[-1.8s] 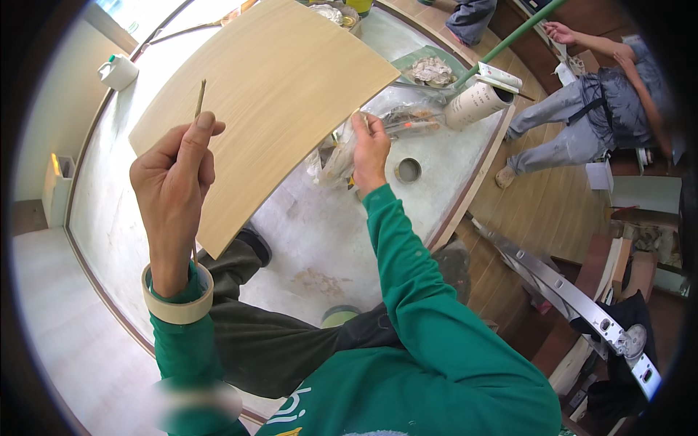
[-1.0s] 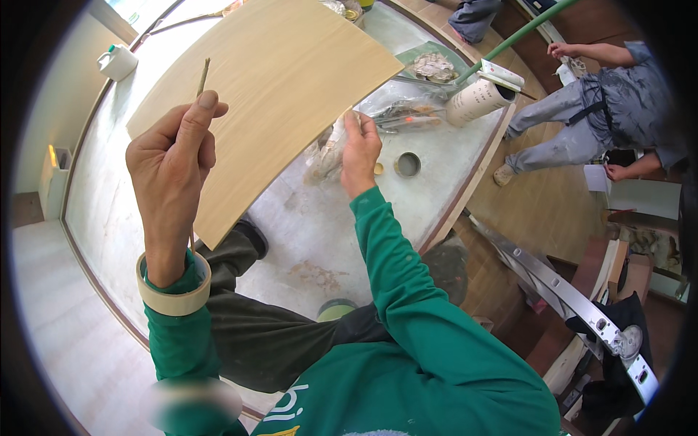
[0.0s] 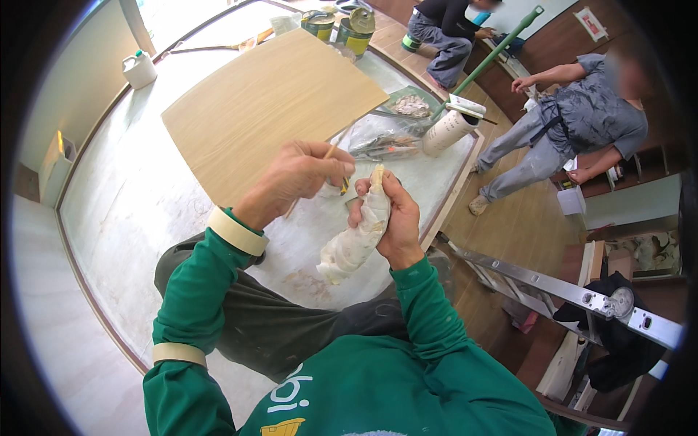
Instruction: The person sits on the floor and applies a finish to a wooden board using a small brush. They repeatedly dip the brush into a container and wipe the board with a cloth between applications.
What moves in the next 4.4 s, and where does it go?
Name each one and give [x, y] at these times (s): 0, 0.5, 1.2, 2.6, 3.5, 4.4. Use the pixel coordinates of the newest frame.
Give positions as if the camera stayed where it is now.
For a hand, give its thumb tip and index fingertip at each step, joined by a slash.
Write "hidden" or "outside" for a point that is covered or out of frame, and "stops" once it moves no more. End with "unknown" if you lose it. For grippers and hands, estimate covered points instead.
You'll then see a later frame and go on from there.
small thin wooden brush: [323, 166] [350, 162] [295, 122] [314, 146] [266, 91] [333, 169]
stained white cloth: [358, 234] [367, 211] [338, 150] [347, 201] [369, 210] [362, 144]
left hand: [346, 164]/[350, 163] [373, 176]/[369, 177] [322, 118]/[320, 121] [342, 143]/[336, 145] [290, 93]/[287, 106] [340, 169]/[331, 167]
right hand: [386, 175]/[373, 178] [389, 176]/[382, 177] [582, 234]/[554, 109] [385, 137]/[367, 140] [378, 167]/[371, 166] [378, 109]/[380, 111]

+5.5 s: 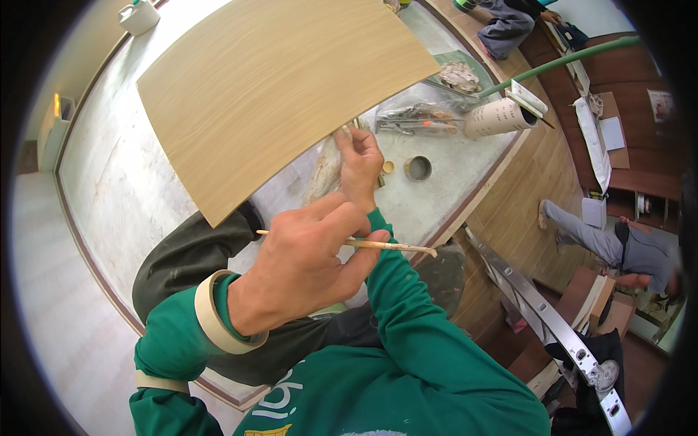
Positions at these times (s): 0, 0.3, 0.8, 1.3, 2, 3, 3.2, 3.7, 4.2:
small thin wooden brush: [354, 243] [361, 253] [371, 265] [282, 123] [322, 209] [407, 210] [421, 208] [434, 204] [426, 220]
stained white cloth: [326, 169] [335, 168] [292, 205] [338, 252] [374, 315] [361, 284] [375, 301] [381, 276] [238, 211]
left hand: [376, 238]/[361, 236] [381, 252]/[363, 247] [382, 263]/[362, 260] [310, 136]/[306, 163] [336, 194]/[351, 217] [362, 269]/[365, 257] [383, 276]/[386, 260] [380, 217]/[386, 221] [260, 129]/[271, 145]
right hand: [340, 130]/[342, 130] [356, 120]/[359, 121] [302, 157]/[309, 155] [354, 190]/[340, 188] [386, 254]/[372, 227] [385, 232]/[377, 230] [400, 223]/[386, 223] [419, 213]/[407, 207] [412, 232]/[404, 227]

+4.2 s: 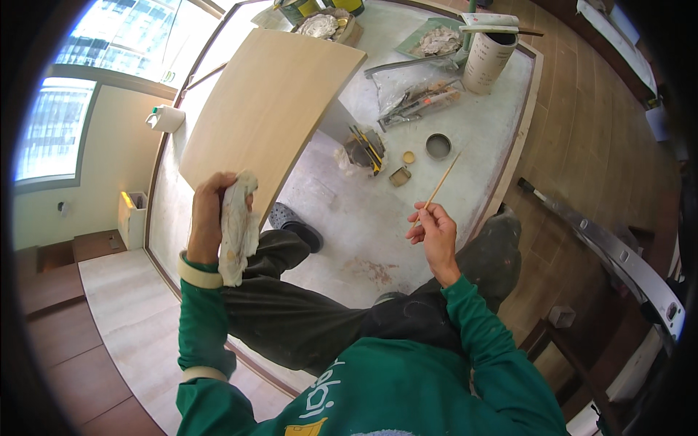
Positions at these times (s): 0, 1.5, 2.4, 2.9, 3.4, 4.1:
small thin wooden brush: [435, 192] hidden [453, 207] stops
stained white cloth: [238, 227] [287, 80] [287, 84] [284, 89] [263, 127] [261, 126]
left hand: [233, 174]/[247, 180] [348, 68]/[356, 58] [346, 71]/[354, 62] [336, 77]/[348, 69] [316, 113]/[328, 100] [315, 111]/[326, 100]

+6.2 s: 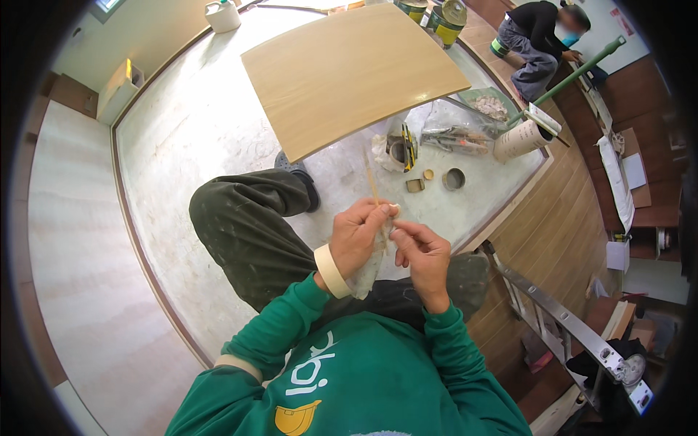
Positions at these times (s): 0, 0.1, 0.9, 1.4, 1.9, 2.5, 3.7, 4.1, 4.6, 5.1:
small thin wooden brush: [375, 196] [366, 192] [225, 85] [155, 41] [158, 50] [156, 52] [179, 76] [200, 93] [214, 87] [227, 53]
stained white cloth: [369, 267] [364, 262] [380, 216] [356, 188] [357, 175] [351, 168] [445, 151] [476, 89] [463, 68] [474, 99]
left hand: [385, 209]/[395, 212] [376, 203]/[389, 208] [125, 54]/[141, 43] [169, 42]/[184, 39] [167, 46]/[183, 44] [164, 46]/[180, 45] [193, 75]/[203, 64] [211, 89]/[214, 92] [227, 79]/[227, 87] [236, 49]/[237, 54]
right hand: [400, 231]/[396, 223] [411, 222]/[402, 210] [389, 178]/[384, 176] [362, 155]/[359, 153] [372, 142]/[366, 140] [359, 135]/[361, 135] [463, 116]/[456, 117] [467, 61]/[470, 65] [434, 42]/[434, 50] [452, 65]/[451, 69]

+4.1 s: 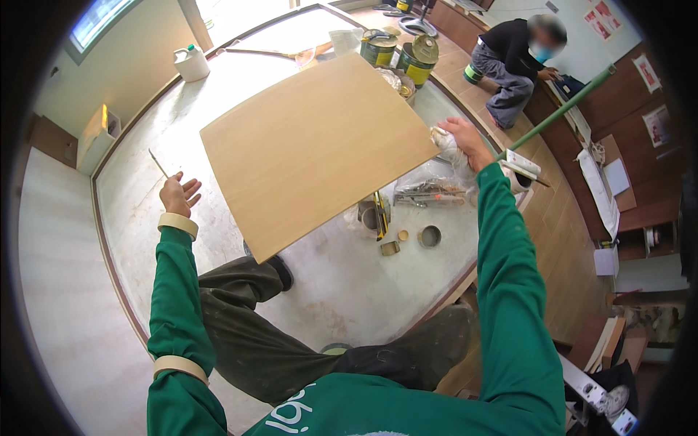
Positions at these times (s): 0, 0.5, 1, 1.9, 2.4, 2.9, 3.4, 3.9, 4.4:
small thin wooden brush: [167, 177] [181, 169] [190, 127] [252, 43] [225, 42] [429, 316] [458, 308] [493, 333] [468, 282]
stained white cloth: [449, 150] [435, 128] [446, 165] [411, 248] [424, 282] [398, 377] [437, 364] [465, 350] [455, 364]
light wooden board: [314, 147] [316, 149] [321, 148] [345, 157] [361, 155] stops
left hand: [176, 173]/[181, 173] [191, 162]/[194, 165] [198, 123]/[201, 126] [262, 48]/[262, 52] [229, 23]/[252, 18] [440, 288]/[450, 285] [478, 310]/[491, 304] [467, 388]/[493, 314] [434, 381]/[451, 347]
right hand: [439, 121]/[443, 121] [403, 102]/[404, 109] [422, 130]/[422, 130] [411, 211]/[406, 207] [422, 253]/[415, 247] [408, 356]/[416, 337] [460, 350]/[465, 328] [499, 327]/[500, 307] [482, 292]/[478, 289]

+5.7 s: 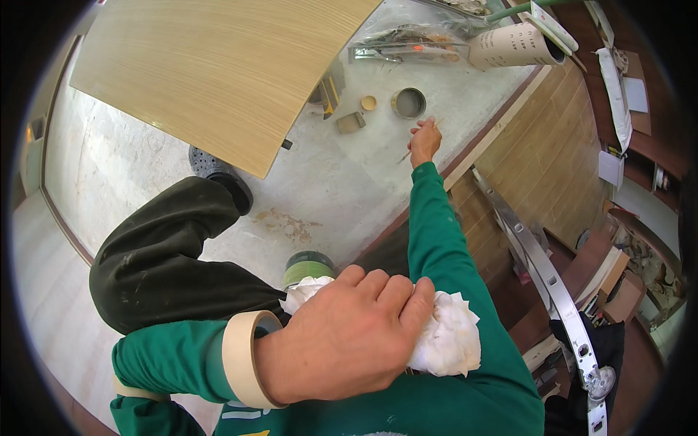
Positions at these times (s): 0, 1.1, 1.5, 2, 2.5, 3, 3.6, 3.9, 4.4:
small thin wooden brush: [416, 145] [407, 148] [405, 143] [399, 140] [396, 138] [393, 136] [390, 135] [390, 135] [407, 145]
stained white cloth: [436, 330] [431, 330] [427, 334] [424, 341] [422, 345] [422, 349] stops
small open metal can: [409, 104] [377, 134] [374, 130] stops
left hand: [379, 356]/[422, 285] [385, 339]/[409, 285] [384, 345]/[406, 289] [377, 341]/[398, 292] [376, 343]/[396, 291] stops
right hand: [427, 116]/[416, 124] [391, 140]/[395, 145] [387, 135]/[392, 141] [381, 131]/[389, 138] [377, 130]/[387, 137] [373, 129]/[385, 136] [369, 129]/[382, 135] [369, 129]/[383, 134] [388, 133]/[394, 136]

